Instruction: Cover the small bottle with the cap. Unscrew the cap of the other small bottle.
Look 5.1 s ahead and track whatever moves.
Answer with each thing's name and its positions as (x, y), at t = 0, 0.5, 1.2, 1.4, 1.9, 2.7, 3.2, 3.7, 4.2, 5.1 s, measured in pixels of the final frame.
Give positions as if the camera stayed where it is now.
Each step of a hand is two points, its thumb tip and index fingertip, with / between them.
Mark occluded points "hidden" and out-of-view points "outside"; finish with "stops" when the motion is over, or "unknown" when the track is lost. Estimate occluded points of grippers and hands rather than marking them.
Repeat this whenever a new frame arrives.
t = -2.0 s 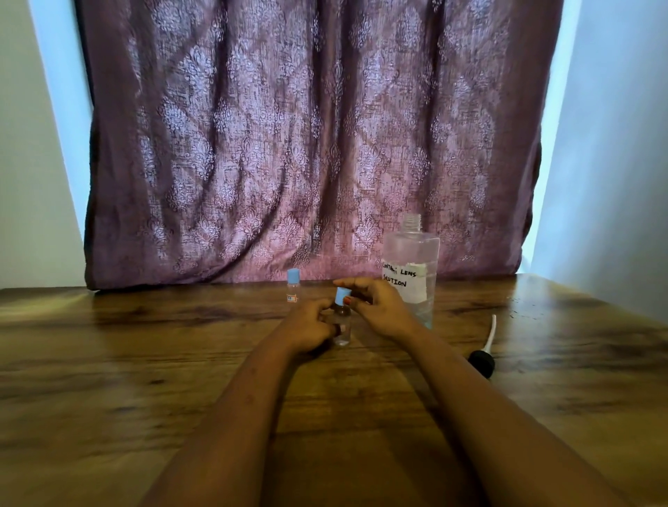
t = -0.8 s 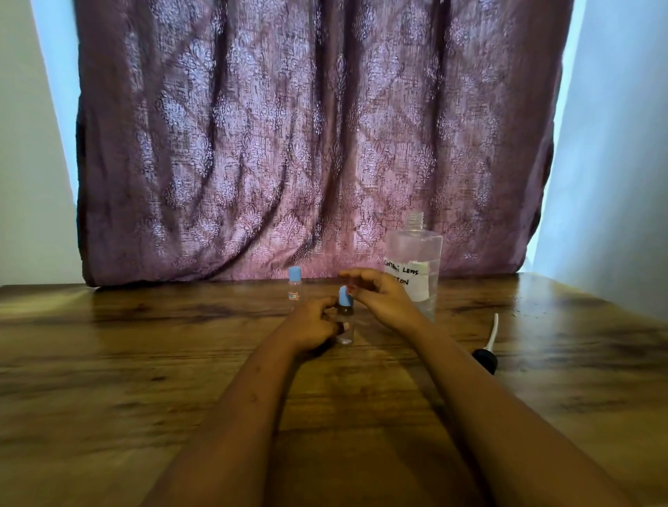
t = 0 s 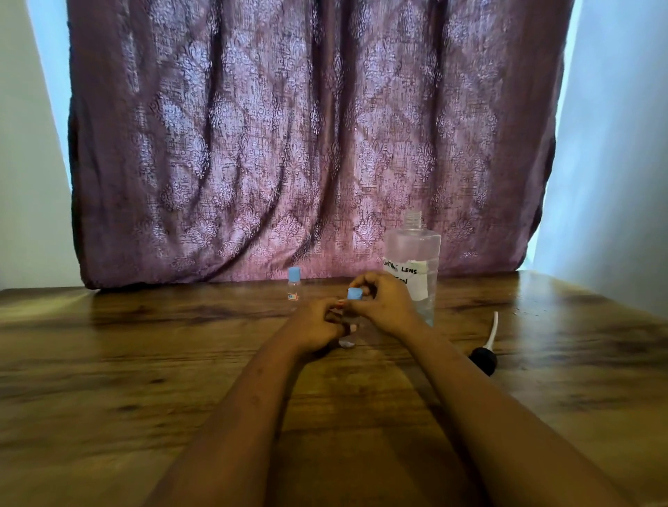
small clear bottle: (349, 328) (349, 328) (347, 326) (347, 326) (347, 327) (350, 291) (344, 296) hidden hidden hidden
light blue cap: (355, 295) (355, 295) (350, 295) (349, 294) (346, 294) (353, 264) (342, 274) hidden hidden (341, 271)
small clear bottle: (293, 294) (293, 294) (293, 294) (293, 294) (293, 294) (296, 293) (291, 294) (289, 293) (308, 298) (334, 313)
light blue cap: (293, 274) (293, 274) (293, 274) (293, 274) (293, 274) (289, 271) (289, 273) (289, 273) (309, 275) (335, 292)
left hand: (344, 329)/(354, 311) (351, 331)/(356, 319) (350, 327)/(352, 320) (341, 326)/(356, 321) (349, 329)/(354, 323) (305, 297)/(307, 282) (293, 300)/(297, 284) (283, 300)/(278, 282) (316, 297)/(308, 289) (347, 322)/(346, 315)
right hand: (339, 301)/(348, 289) (342, 298)/(344, 284) (345, 301)/(337, 281) (345, 303)/(339, 283) (341, 301)/(346, 278) (348, 281)/(354, 268) (340, 285)/(347, 276) (316, 273)/(307, 246) (309, 284)/(307, 274) (333, 301)/(329, 285)

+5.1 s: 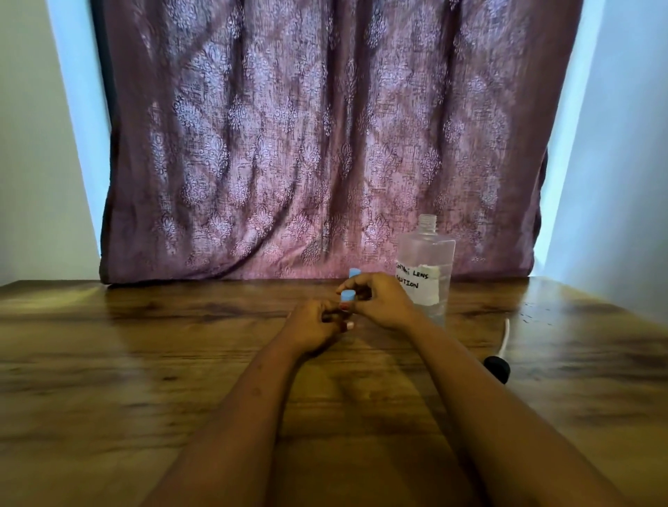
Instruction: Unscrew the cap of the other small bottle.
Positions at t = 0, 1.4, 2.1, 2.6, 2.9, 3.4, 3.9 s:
light blue cap: (348, 296) (350, 291) (348, 291) (349, 292) (350, 292) (355, 276) (355, 268)
left hand: (359, 326)/(357, 318) (357, 325)/(355, 322) (352, 326)/(355, 320) (355, 325)/(356, 319) (351, 328)/(355, 321) (355, 326)/(356, 316) (340, 286)/(335, 273)
right hand: (345, 304)/(340, 288) (338, 296)/(342, 286) (337, 295)/(333, 274) (334, 298)/(335, 279) (344, 298)/(332, 280) (344, 280)/(343, 269) (354, 267)/(352, 256)

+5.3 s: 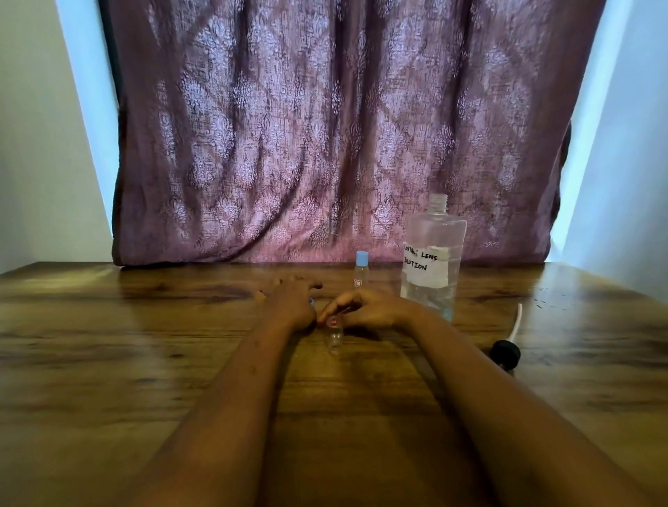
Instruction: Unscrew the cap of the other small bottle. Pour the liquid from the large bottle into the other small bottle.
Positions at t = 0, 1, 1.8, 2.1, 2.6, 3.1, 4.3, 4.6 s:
small clear bottle: (334, 330) (347, 298) (348, 293) stops
large clear labeled solution bottle: (432, 259) (432, 259) (422, 261) (415, 261) (415, 273) (416, 274) (416, 268) (417, 267)
left hand: (311, 318)/(321, 283) (345, 322)/(348, 287) (354, 296)/(349, 276) (349, 299)/(349, 286) (348, 296)/(348, 281) (347, 295)/(347, 286) (347, 290)/(347, 279) (346, 294)/(350, 287)
right hand: (330, 322)/(318, 319) (350, 312)/(345, 297) (395, 251)/(440, 210) (389, 271)/(403, 221) (392, 287)/(384, 239) (398, 284)/(378, 242) (404, 275)/(374, 241) (405, 274)/(373, 242)

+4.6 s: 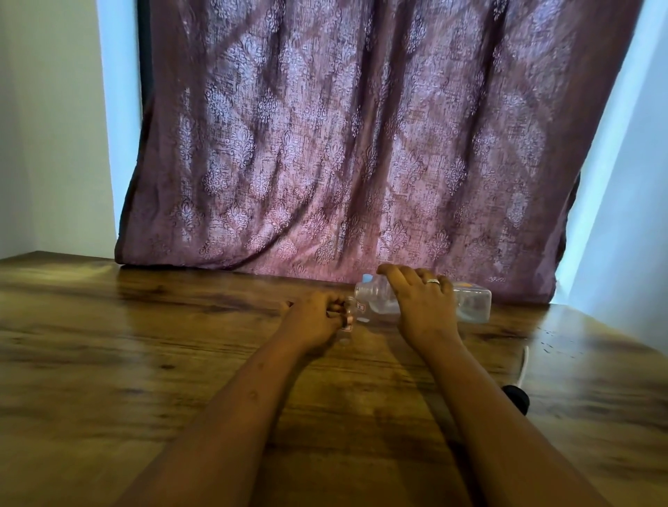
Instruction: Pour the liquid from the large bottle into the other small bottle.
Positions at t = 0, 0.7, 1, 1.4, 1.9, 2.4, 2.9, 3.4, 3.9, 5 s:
left hand: (349, 318)/(355, 312) (348, 314)/(349, 301) (348, 313)/(349, 301) (347, 312)/(347, 298) (347, 313)/(348, 298) (348, 312)/(349, 299) (351, 314)/(349, 299) (347, 312)/(347, 296) (348, 325)/(349, 302) (354, 319)/(332, 266)

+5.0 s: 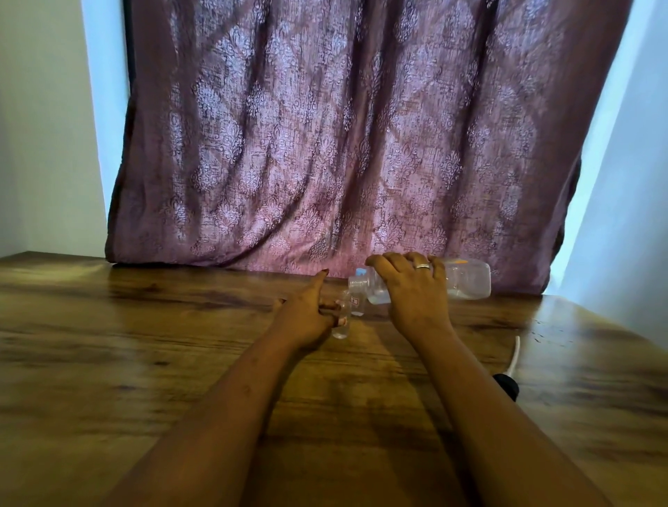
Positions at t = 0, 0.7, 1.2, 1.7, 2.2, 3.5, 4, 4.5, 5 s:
left hand: (347, 313)/(325, 261) (342, 315)/(326, 263) (342, 316)/(330, 263) (339, 317)/(326, 264) (346, 314)/(329, 261) (346, 318)/(331, 265) (347, 316)/(333, 265) (347, 319)/(340, 277) (346, 315)/(340, 283)

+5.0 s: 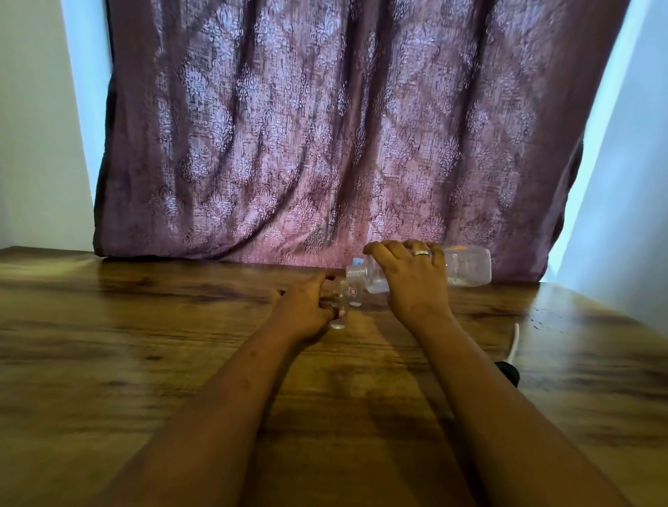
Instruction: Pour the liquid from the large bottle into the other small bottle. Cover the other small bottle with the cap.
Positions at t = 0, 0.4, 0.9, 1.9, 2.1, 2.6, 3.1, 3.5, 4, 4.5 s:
light blue cap: hidden hidden hidden hidden hidden hidden (312, 267) (344, 258) (346, 281) (351, 278)
left hand: (344, 305)/(337, 272) (343, 303)/(337, 271) (343, 304)/(338, 275) (346, 310)/(337, 274) (344, 319)/(334, 272) (313, 324)/(329, 291) (313, 271)/(311, 261) (347, 275)/(345, 253) (352, 308)/(347, 298) (353, 311)/(350, 291)
right hand: (400, 280)/(369, 247) (402, 282)/(369, 246) (401, 282)/(370, 248) (401, 285)/(376, 241) (397, 274)/(396, 225) (396, 259)/(443, 217) (384, 228)/(384, 208) (347, 253)/(345, 243) (349, 278)/(340, 265) (339, 281)/(355, 274)

